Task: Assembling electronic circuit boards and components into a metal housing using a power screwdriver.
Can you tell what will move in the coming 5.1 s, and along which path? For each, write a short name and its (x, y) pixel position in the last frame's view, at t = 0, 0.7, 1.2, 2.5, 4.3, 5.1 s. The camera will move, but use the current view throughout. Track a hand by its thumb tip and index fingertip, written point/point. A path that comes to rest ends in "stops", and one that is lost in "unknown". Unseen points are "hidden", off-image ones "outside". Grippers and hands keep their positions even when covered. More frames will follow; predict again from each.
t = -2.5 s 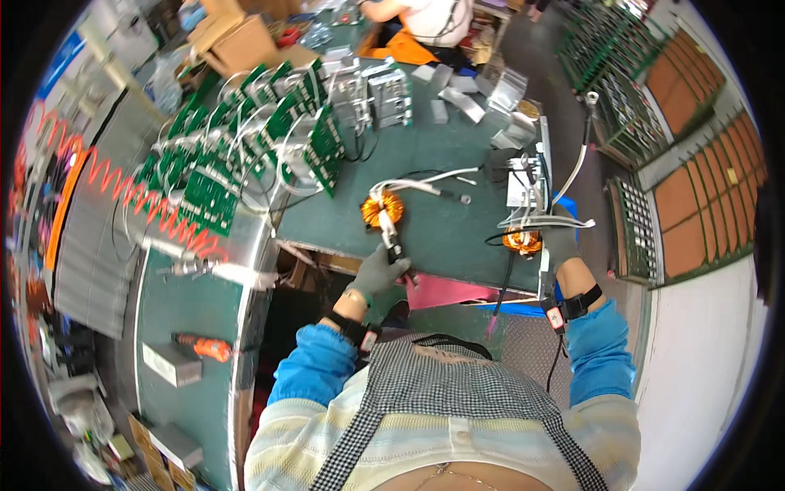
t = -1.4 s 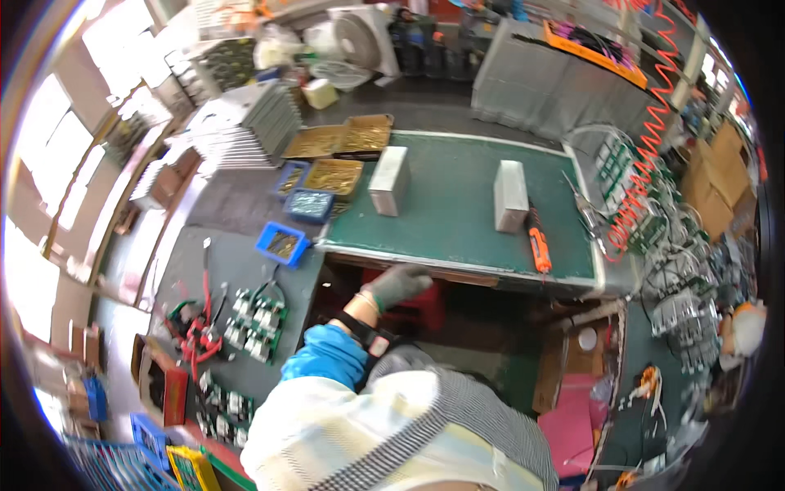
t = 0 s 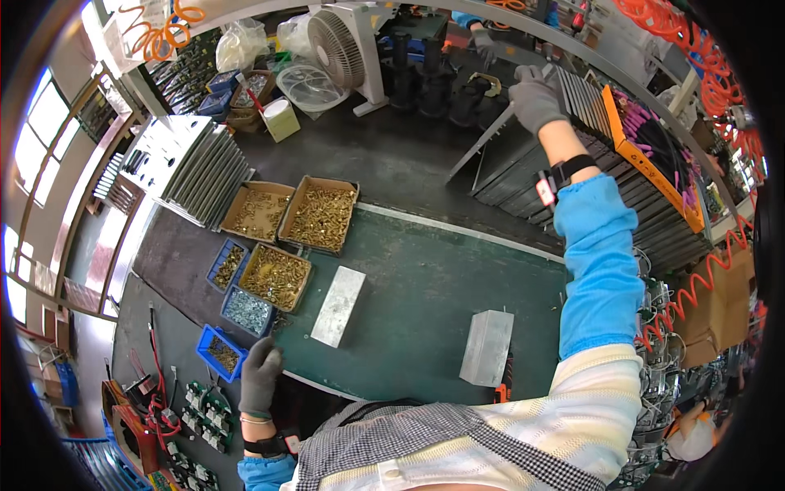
flat silver metal housing panel: (493, 133) (493, 122) (488, 125) (428, 335) (459, 448) (459, 448)
left hand: (275, 353)/(274, 341) (273, 364)/(271, 353) (272, 363)/(270, 352) (277, 370)/(275, 356) (429, 436)/(430, 421) outside/(530, 463)
right hand: (518, 99)/(515, 89) (504, 103)/(555, 94) (519, 111)/(522, 115) (516, 357)/(488, 350) (547, 486)/(555, 482) outside/(527, 470)

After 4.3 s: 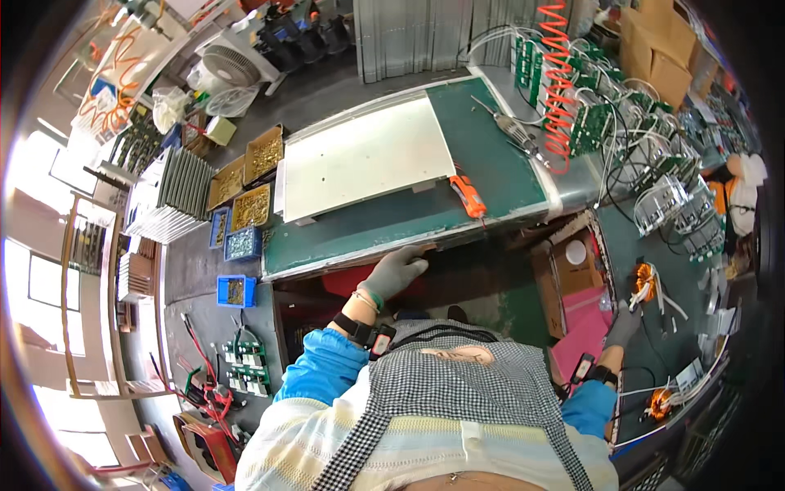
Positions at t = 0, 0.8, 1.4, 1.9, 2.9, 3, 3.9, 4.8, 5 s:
copper toroidal coil with white leads: (644, 281) (436, 152) (429, 239) (391, 271) (343, 228) (347, 225) hidden hidden hidden
left hand: (421, 264)/(420, 254) (461, 219)/(466, 170) (435, 267)/(437, 248) (399, 294)/(391, 257) (353, 237)/(349, 232) (357, 221)/(350, 214) unknown
right hand: (622, 302)/(629, 295) (476, 264)/(477, 185) (523, 105)/(516, 78) (495, 154)/(479, 166) (399, 180)/(385, 193) (400, 178)/(386, 187) (438, 196)/(440, 214) (416, 197)/(385, 197) (422, 201)/(390, 201)

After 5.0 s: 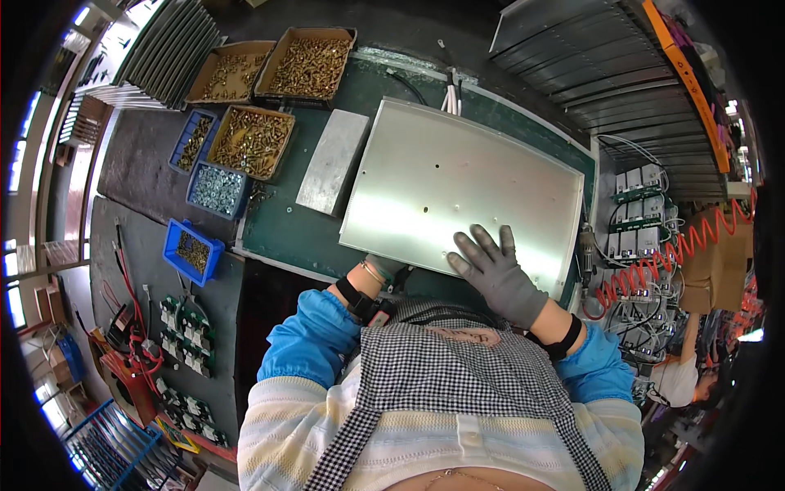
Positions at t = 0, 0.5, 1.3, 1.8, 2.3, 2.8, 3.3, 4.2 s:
orange and black power screwdriver: (520, 304) (520, 304) (520, 304) (520, 304) (520, 304) (520, 304) (520, 304) (656, 332)
right hand: (480, 277)/(451, 258) (477, 277)/(448, 261) (476, 277)/(448, 259) (479, 279)/(453, 258) (584, 257)/(583, 241) (540, 270)/(535, 252) (529, 265)/(521, 246) (617, 278)/(660, 264)

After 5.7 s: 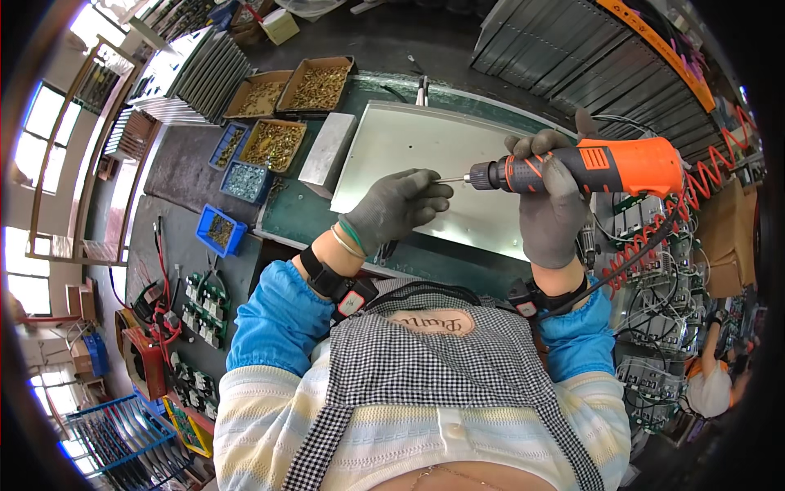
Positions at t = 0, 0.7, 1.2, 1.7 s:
orange and black power screwdriver: (579, 168) (481, 77) (425, 59) (350, 47)
small brass screw: (437, 182) (407, 143) (401, 140) (387, 138)
left hand: (420, 171)/(437, 179) (364, 252)/(380, 247) (389, 235)/(393, 218) (399, 238)/(403, 213)
right hand: (550, 165)/(573, 108) (471, 90)/(502, 56) (444, 87)/(469, 50) (389, 85)/(399, 48)

